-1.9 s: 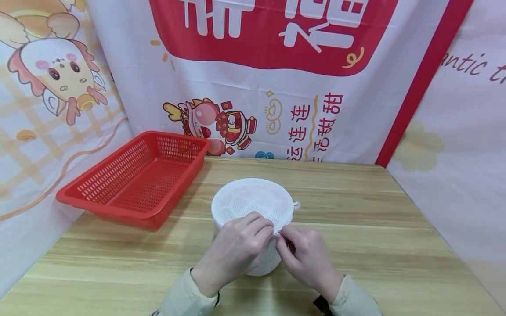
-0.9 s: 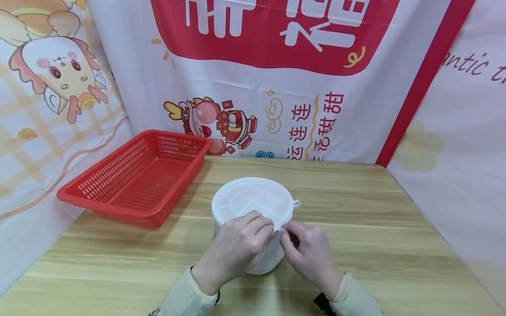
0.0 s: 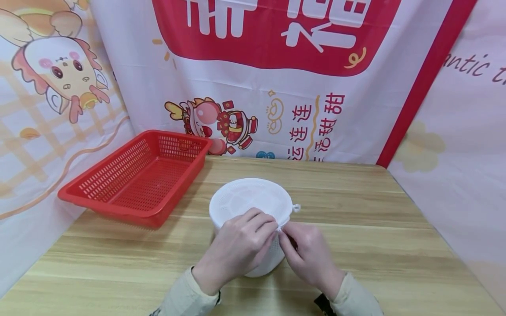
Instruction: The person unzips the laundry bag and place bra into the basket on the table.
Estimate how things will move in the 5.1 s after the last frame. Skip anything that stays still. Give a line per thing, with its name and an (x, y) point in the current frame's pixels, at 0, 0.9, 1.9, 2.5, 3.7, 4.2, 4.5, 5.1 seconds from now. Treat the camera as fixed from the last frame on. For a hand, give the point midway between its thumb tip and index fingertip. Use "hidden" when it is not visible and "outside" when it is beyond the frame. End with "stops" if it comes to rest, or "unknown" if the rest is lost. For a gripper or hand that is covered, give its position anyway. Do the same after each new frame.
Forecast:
left hand: (272, 230) (268, 229) (267, 228) (266, 228) (229, 207) (217, 210) stops
right hand: (279, 237) (281, 235) (288, 229) (289, 225) (277, 206) (261, 207) (250, 212) (242, 218)

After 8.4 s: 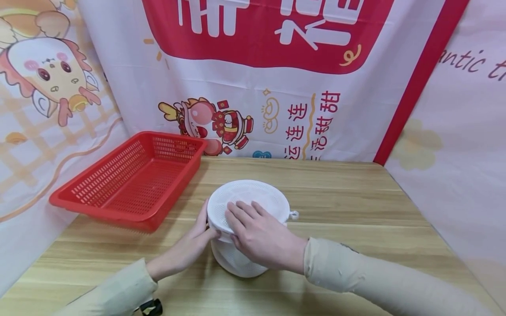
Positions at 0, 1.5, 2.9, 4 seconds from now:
right hand: (224, 224) (264, 189) (308, 177) (331, 179)

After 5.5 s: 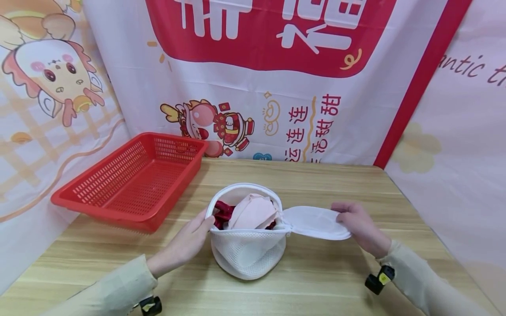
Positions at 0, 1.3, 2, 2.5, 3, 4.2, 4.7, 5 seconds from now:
left hand: (212, 208) (211, 206) (212, 200) (231, 203) (246, 199) (258, 215) (257, 221) (258, 220)
right hand: (330, 213) (306, 204) (279, 224) (276, 234) (274, 240) stops

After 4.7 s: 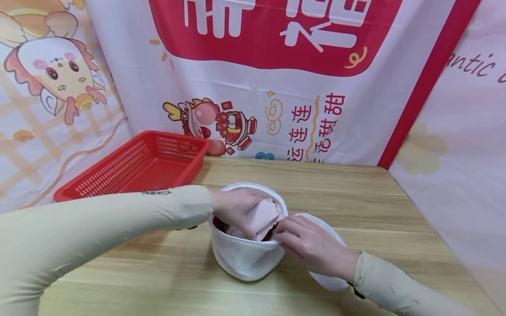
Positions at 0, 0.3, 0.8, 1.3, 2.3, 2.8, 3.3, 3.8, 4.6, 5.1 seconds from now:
pale pink bra: (259, 219) (259, 218) (259, 222) (260, 221) (248, 205) (245, 201) (243, 193) (244, 195) (242, 186) (244, 170)
left hand: (258, 222) (259, 220) (261, 223) (261, 226) (256, 202) (254, 196) (251, 180) (252, 179) (249, 170) (249, 154)

